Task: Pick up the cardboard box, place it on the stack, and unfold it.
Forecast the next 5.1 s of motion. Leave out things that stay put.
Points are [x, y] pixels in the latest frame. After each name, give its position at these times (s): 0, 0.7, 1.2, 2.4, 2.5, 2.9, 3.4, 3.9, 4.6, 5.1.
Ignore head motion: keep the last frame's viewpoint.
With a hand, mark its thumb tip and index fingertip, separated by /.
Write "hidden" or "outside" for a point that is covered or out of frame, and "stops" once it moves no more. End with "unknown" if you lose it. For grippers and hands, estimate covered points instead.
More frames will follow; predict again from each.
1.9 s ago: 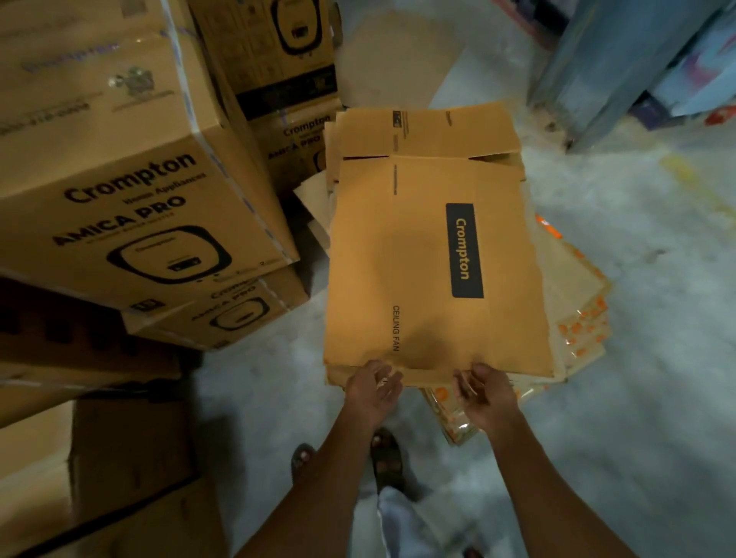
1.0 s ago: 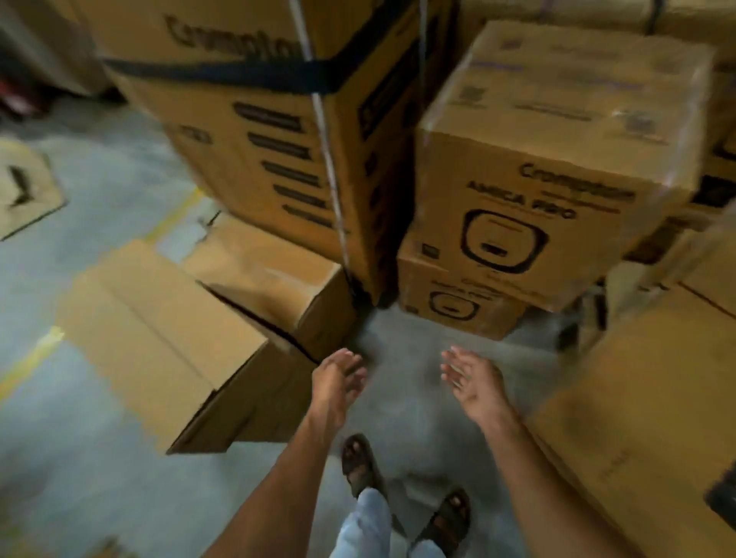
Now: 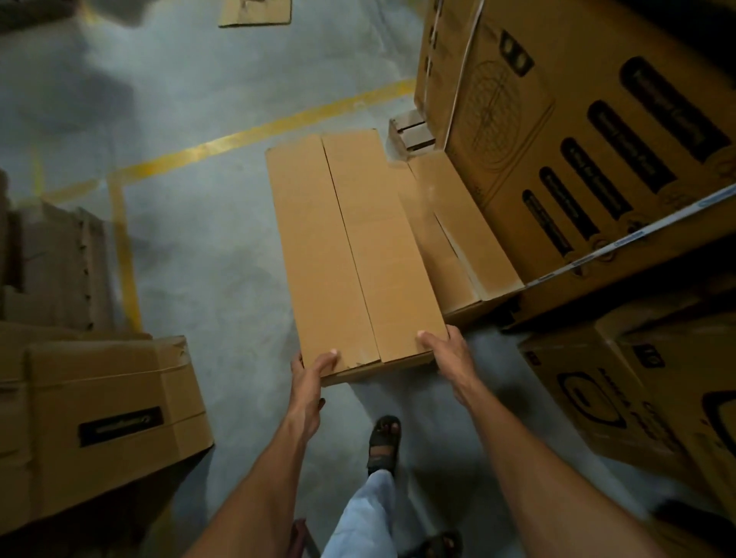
brown Crompton cardboard box: [354, 259] [408, 222] [672, 348] hidden hidden outside outside outside hidden outside
left hand: [334, 351]/[308, 349] [358, 295]/[327, 287] outside unknown
right hand: [420, 331]/[434, 328] [506, 286]/[526, 283] outside unknown

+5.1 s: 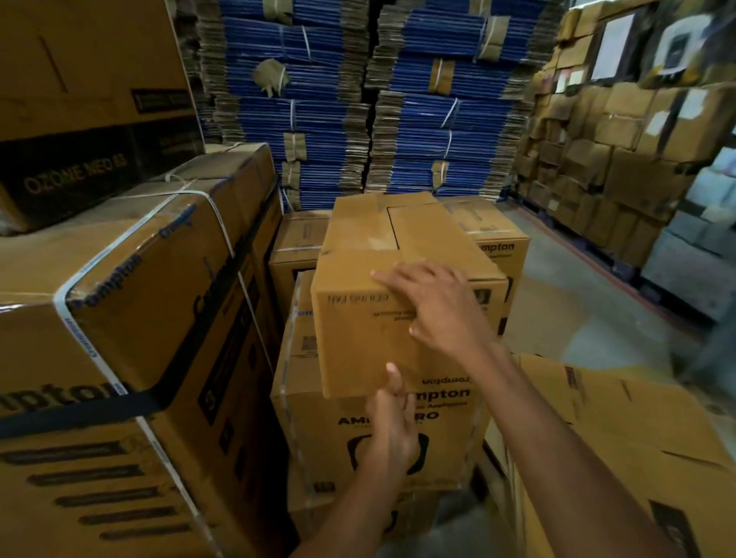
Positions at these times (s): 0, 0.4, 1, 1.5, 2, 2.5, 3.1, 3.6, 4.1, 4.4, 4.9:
left hand: [401, 359]/[396, 361] [399, 387]/[402, 389] [393, 276]/[393, 272] [388, 279]/[395, 279] [392, 280]/[395, 284] [444, 300]/[429, 270] [451, 309]/[427, 261] [453, 310]/[440, 243] [437, 281]/[434, 261] [438, 356]/[424, 337] [392, 264]/[388, 255]
right hand: [406, 320]/[375, 259] [409, 357]/[381, 295] [403, 299]/[400, 291] [397, 290]/[390, 276] [404, 296]/[396, 279] [422, 250]/[413, 249] [456, 215]/[441, 230] [484, 208]/[474, 216] [409, 262]/[399, 264] [404, 329]/[404, 283] [404, 333]/[403, 298]

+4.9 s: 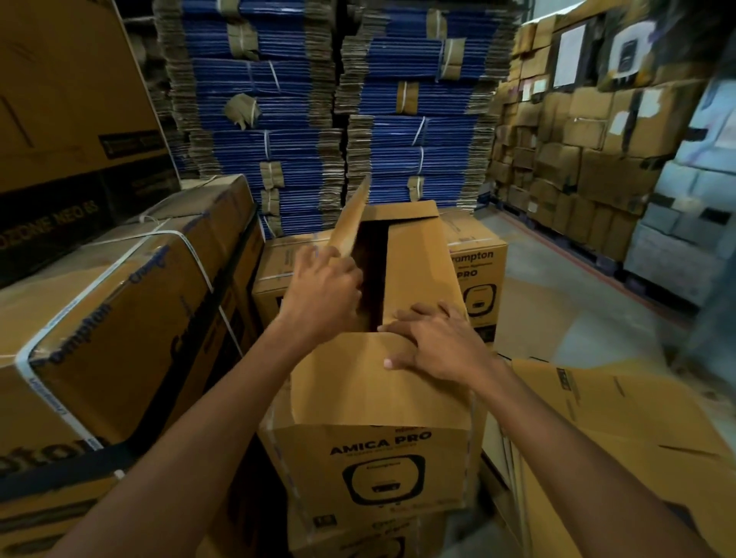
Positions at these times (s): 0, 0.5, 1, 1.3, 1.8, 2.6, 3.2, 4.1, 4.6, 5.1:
brown Crompton cardboard box: [391, 311] [383, 316] [424, 309] [431, 318] [449, 319] [446, 320] [428, 313] [424, 313] [437, 313] [423, 312]
left hand: [363, 290]/[359, 280] [297, 334]/[298, 320] [381, 342]/[371, 316] [356, 330]/[345, 295] [387, 329]/[362, 313] [320, 306]/[278, 290] [311, 315]/[279, 297] [312, 309]/[291, 304] [297, 316]/[293, 309] [308, 398]/[303, 399]
right hand: [381, 358]/[378, 321] [454, 338]/[428, 312] [413, 344]/[427, 323] [518, 337]/[515, 328] [403, 348]/[413, 326] [403, 315]/[418, 332] [413, 250]/[421, 198] [403, 281]/[401, 263] [498, 316]/[495, 312] [635, 393]/[621, 372]

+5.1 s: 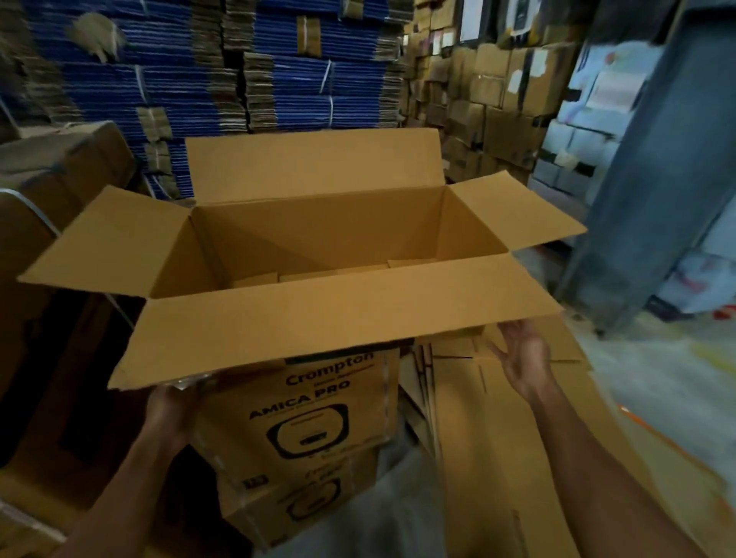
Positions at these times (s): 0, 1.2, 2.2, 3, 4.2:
brown Crompton cardboard box: [328, 265] [306, 278] [296, 302] [296, 278] [270, 275]
left hand: [211, 366]/[207, 368] [160, 309]/[121, 297] [186, 292]/[118, 264] [209, 213]/[154, 160] [4, 277]/outside
right hand: [513, 318]/[503, 302] [430, 243]/[443, 237] [298, 314]/[297, 288] [278, 341]/[292, 319] [270, 310]/[298, 291]

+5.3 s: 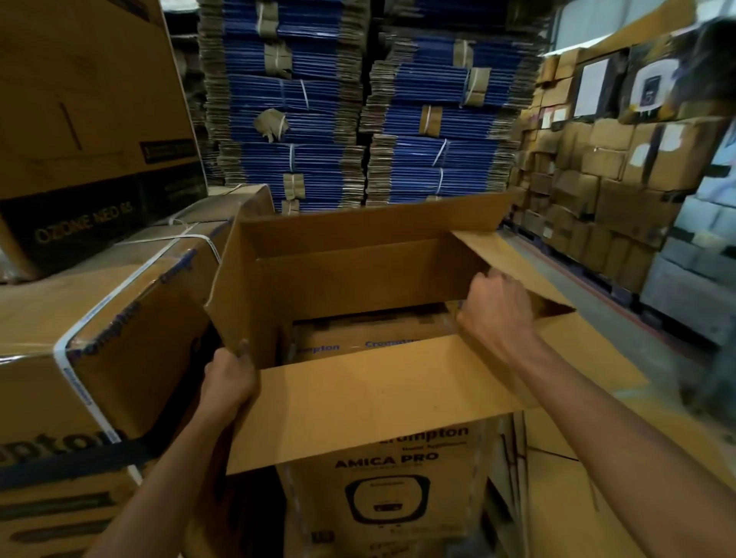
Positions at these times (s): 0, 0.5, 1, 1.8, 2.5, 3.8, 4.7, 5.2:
brown Crompton cardboard box: [385, 328] [406, 328] [439, 319] [453, 332] [408, 319] [683, 439] outside outside
left hand: [245, 338]/[250, 364] [266, 335]/[265, 353] [325, 324]/[326, 331] [419, 342]/[417, 380] [327, 349]/[326, 353] [594, 481]/[567, 462] outside outside
right hand: [470, 310]/[481, 303] [536, 287]/[544, 282] [475, 363]/[462, 383] [486, 234]/[461, 257] [467, 393]/[469, 364] outside outside outside

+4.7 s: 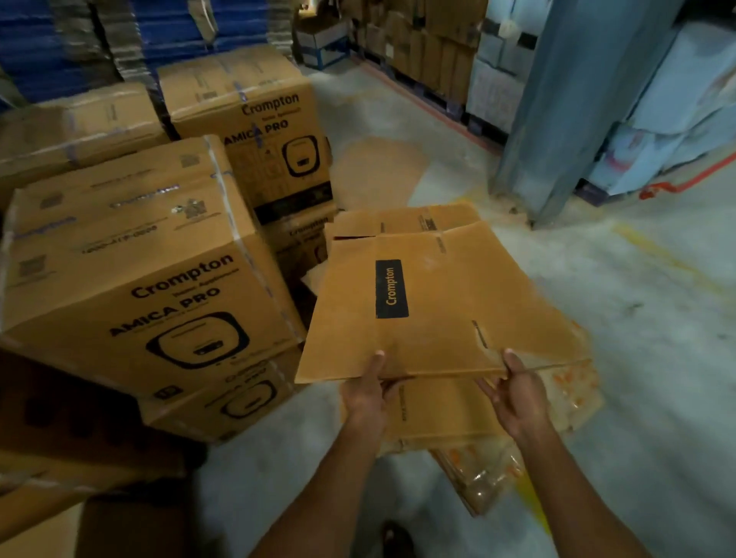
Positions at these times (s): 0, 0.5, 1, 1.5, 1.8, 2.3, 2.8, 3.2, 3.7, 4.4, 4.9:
brown Crompton cardboard box: [437, 305] [428, 316] [429, 329] stops
left hand: [386, 354]/[373, 361] [391, 403]/[384, 412] [352, 393]/[356, 414] [158, 506]/[169, 504] outside outside outside outside unknown
right hand: [504, 355]/[489, 353] [484, 402]/[480, 398] [453, 399]/[451, 398] [239, 431]/[234, 428] outside outside outside outside unknown

